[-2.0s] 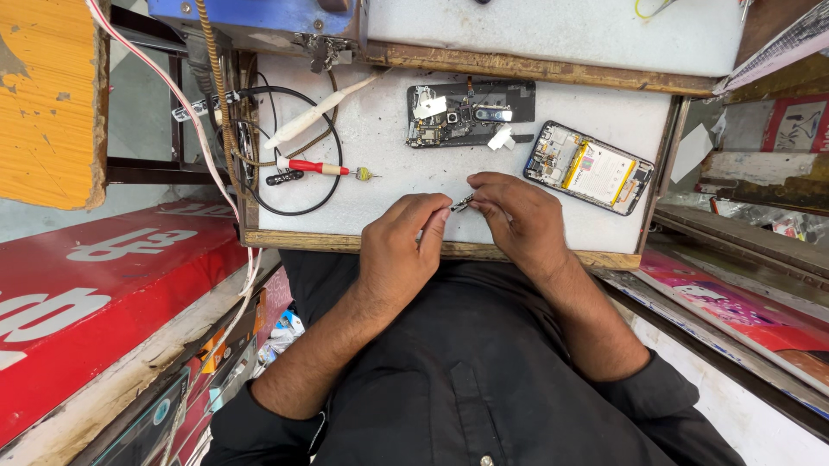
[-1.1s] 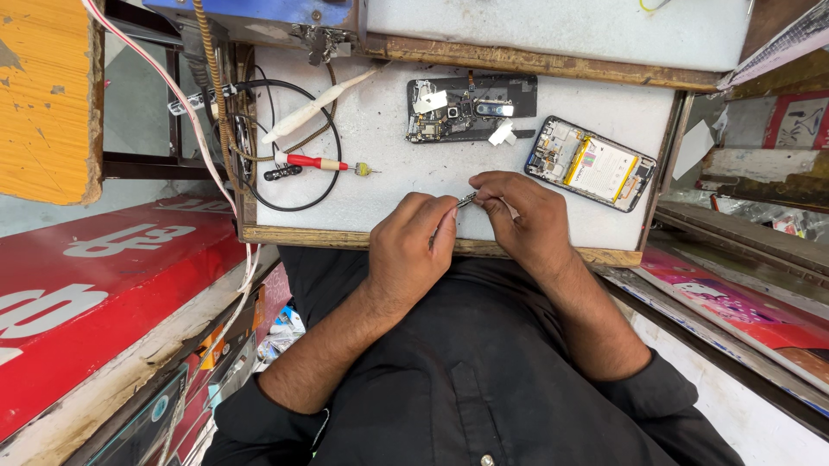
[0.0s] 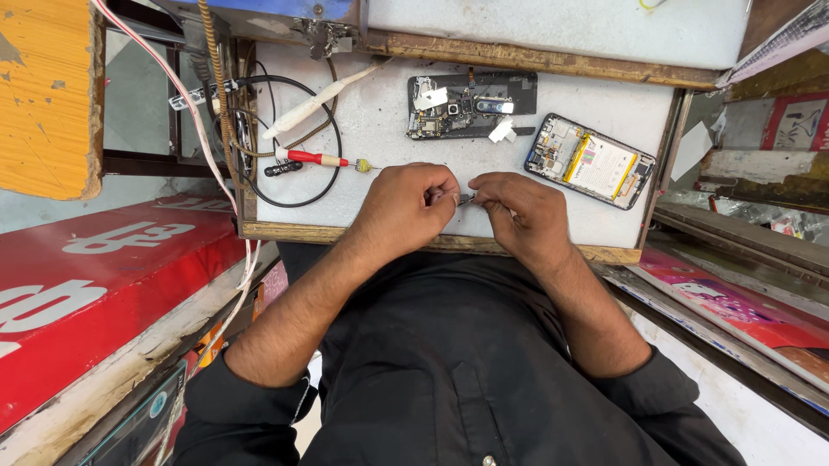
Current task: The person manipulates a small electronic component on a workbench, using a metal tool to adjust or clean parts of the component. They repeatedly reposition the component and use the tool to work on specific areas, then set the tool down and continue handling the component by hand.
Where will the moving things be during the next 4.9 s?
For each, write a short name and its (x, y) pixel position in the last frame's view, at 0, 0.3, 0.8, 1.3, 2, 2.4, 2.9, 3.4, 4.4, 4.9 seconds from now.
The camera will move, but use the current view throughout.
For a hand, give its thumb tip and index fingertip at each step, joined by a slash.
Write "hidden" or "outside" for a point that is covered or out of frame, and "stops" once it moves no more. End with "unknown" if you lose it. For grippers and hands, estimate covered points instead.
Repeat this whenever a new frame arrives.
small phone circuit board: (468, 199) (469, 194) (486, 212) (501, 217) (507, 227) (508, 228) (505, 234) (501, 244) (505, 241) (510, 223)
thin grey metal blade: hidden hidden hidden (464, 220) hidden hidden hidden hidden (481, 242) (483, 226)
left hand: (455, 200)/(453, 199) (456, 195)/(455, 193) (458, 217)/(458, 209) (460, 226)/(460, 214) (472, 232)/(481, 214) (476, 233)/(487, 219) (473, 239)/(480, 225) (478, 249)/(486, 241) (451, 244)/(473, 228) (466, 229)/(470, 211)
right hand: (483, 196)/(482, 195) (484, 193)/(484, 186) (501, 214)/(515, 173) (508, 228)/(517, 185) (511, 235)/(514, 213) (515, 234)/(515, 213) (507, 237)/(506, 218) (506, 247)/(507, 237) (521, 244)/(530, 226) (515, 228)/(529, 209)

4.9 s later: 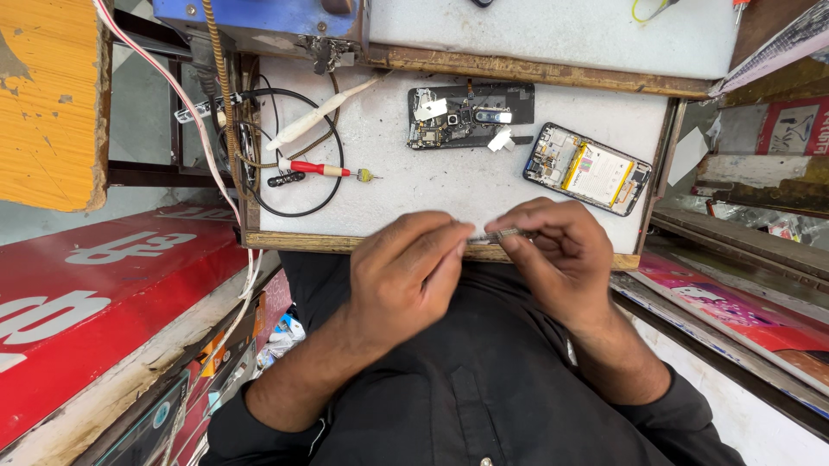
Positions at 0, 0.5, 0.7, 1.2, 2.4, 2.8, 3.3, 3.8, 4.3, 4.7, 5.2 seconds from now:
small phone circuit board: (505, 234) (490, 215) (489, 216) (489, 212) (509, 199) (484, 192) (479, 198) (464, 206) (509, 192) (485, 187) (487, 187)
thin grey metal blade: (477, 238) hidden hidden hidden hidden (413, 185) stops
left hand: (461, 241)/(465, 224) (471, 220)/(474, 199) (470, 223)/(474, 200) (471, 216)/(468, 205) (432, 194)/(441, 179) (466, 205)/(458, 201) (476, 205)/(473, 213) (458, 219)/(458, 223) (446, 210)/(444, 206) (435, 210)/(443, 207) (431, 214)/(421, 221)
right hand: (511, 239)/(523, 221) (500, 217)/(503, 186) (499, 218)/(503, 184) (490, 215)/(500, 188) (519, 201)/(533, 169) (497, 201)/(504, 191) (486, 206)/(488, 190) (486, 218)/(481, 198) (529, 191)/(520, 167) (499, 187)/(490, 156) (518, 193)/(508, 173)

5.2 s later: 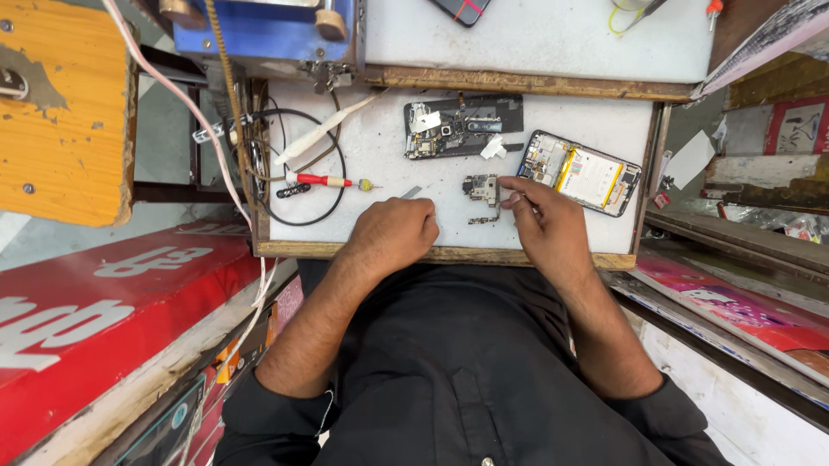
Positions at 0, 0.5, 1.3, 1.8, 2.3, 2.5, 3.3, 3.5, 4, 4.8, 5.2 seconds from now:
small phone circuit board: (483, 192) (487, 189) (487, 189) (487, 189) (487, 189) (487, 189) (487, 189) (487, 189) (487, 189) (480, 193) (499, 221)
thin grey metal blade: (411, 193) (411, 193) (411, 193) (411, 193) (411, 193) (411, 193) (411, 193) (411, 193) (419, 186) (441, 204) (430, 206)
tiny metallic shield piece: hidden hidden (426, 215) (451, 228) (457, 237) (453, 231) hidden hidden hidden hidden hidden
left hand: (432, 220)/(423, 227) (434, 217)/(419, 222) (419, 217)/(415, 220) (438, 235)/(442, 226) (454, 242)/(448, 230) (450, 235)/(444, 228) (437, 217)/(440, 200) (405, 219)/(401, 216) (420, 201)/(408, 187) (439, 209)/(437, 200) (434, 213)/(437, 206)
right hand: (514, 198)/(505, 179) (528, 197)/(514, 184) (515, 208)/(503, 195) (463, 230)/(454, 226) (463, 231)/(452, 241) (461, 236)/(451, 238) outside outside (506, 213)/(516, 185) (502, 228)/(497, 209) (518, 199)/(513, 191)

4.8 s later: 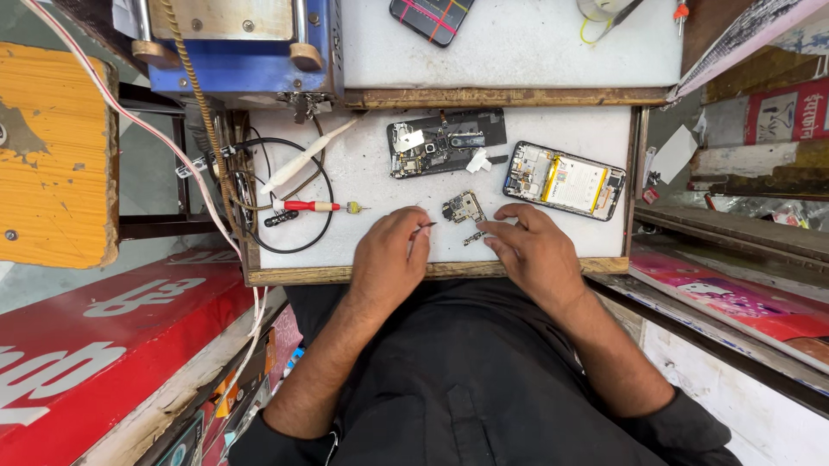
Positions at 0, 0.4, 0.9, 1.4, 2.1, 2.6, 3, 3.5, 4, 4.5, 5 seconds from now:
small phone circuit board: (464, 211) (485, 237) (449, 226) (450, 218) (450, 222) (454, 216) (455, 215) (449, 225) (450, 233) (454, 223) (464, 208)
thin grey metal blade: (426, 225) (416, 227) (433, 235) (421, 220) (423, 221) hidden hidden hidden (422, 236) (408, 222) (391, 216)
white toothbrush: (307, 154) (307, 154) (307, 154) (307, 154) (307, 154) (307, 154) (307, 154) (307, 154) (307, 154) (307, 154) (333, 133)
left hand: (425, 229)/(423, 220) (420, 233)/(424, 226) (435, 244)/(440, 236) (420, 227)/(427, 223) (422, 228)/(428, 225) (432, 232)/(436, 226) (427, 231)/(431, 222) (424, 232)/(428, 224) (428, 241)/(427, 232) (414, 227)/(410, 211) (334, 154)/(320, 124)
right hand: (489, 243)/(483, 224) (502, 213)/(497, 205) (472, 220)/(461, 194) (470, 217)/(470, 190) (463, 226)/(464, 190) (479, 209)/(460, 195) (479, 221)/(460, 200) (479, 243)/(456, 209) (460, 232)/(448, 202) (461, 221)/(453, 201) (465, 228)/(459, 184)

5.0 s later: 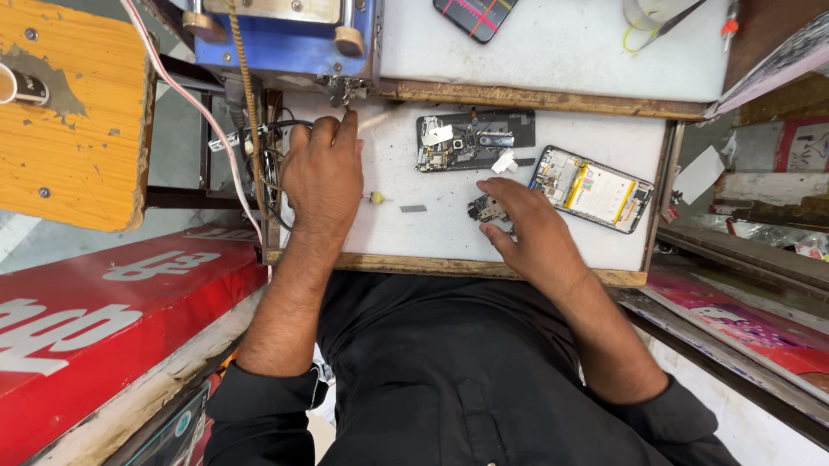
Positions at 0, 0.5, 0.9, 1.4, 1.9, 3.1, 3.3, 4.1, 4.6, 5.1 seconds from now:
white toothbrush: (363, 124) (448, 228) (455, 236) (464, 227) (461, 226) (441, 235) (454, 236) (460, 225) (419, 234) (422, 223)
left hand: (360, 146)/(350, 115) (431, 260)/(447, 218) (448, 266)/(465, 220) (453, 264)/(466, 216) (455, 264)/(464, 217) (438, 273)/(436, 224) (446, 273)/(457, 225) (452, 269)/(459, 219) (421, 262)/(410, 221) (422, 245)/(417, 215)
right hand: (483, 229)/(482, 185) (483, 230)/(495, 186) (478, 234)/(494, 196) (480, 232)/(493, 199) (480, 233)/(492, 201) (481, 232)/(491, 199) (485, 230)/(489, 200) (483, 228)/(491, 203) (504, 239)/(503, 200) (479, 229)/(484, 197)

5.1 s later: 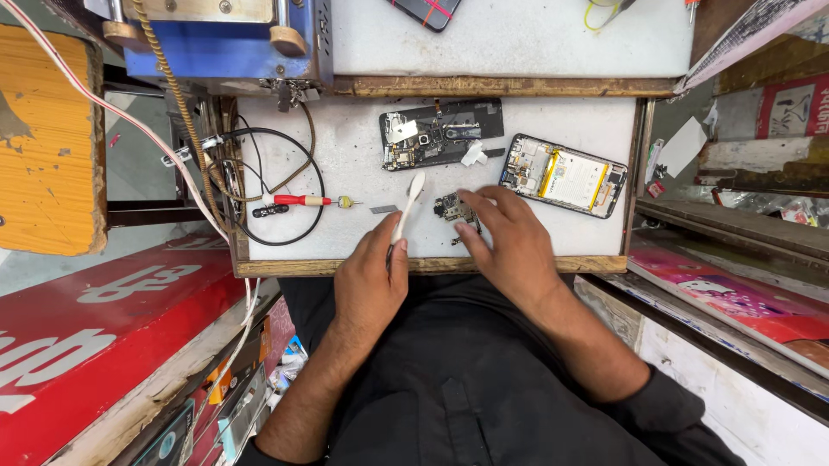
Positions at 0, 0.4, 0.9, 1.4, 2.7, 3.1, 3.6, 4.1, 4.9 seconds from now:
white toothbrush: (402, 220) (396, 224) (398, 219) (397, 219) (432, 228) (365, 226) (410, 234) (431, 245) (425, 256)
left hand: (402, 243)/(395, 213) (398, 245)/(389, 216) (402, 240)/(391, 214) (398, 239)/(391, 212) (411, 255)/(437, 217) (361, 253)/(364, 215) (403, 265)/(403, 225) (423, 287)/(432, 246) (422, 288)/(431, 247)
right hand: (459, 224)/(463, 191) (449, 216)/(451, 195) (468, 222)/(464, 194) (473, 225)/(481, 183) (456, 230)/(470, 187) (448, 241)/(473, 198) (449, 232)/(465, 205) (449, 231)/(454, 198) (450, 234)/(458, 204)

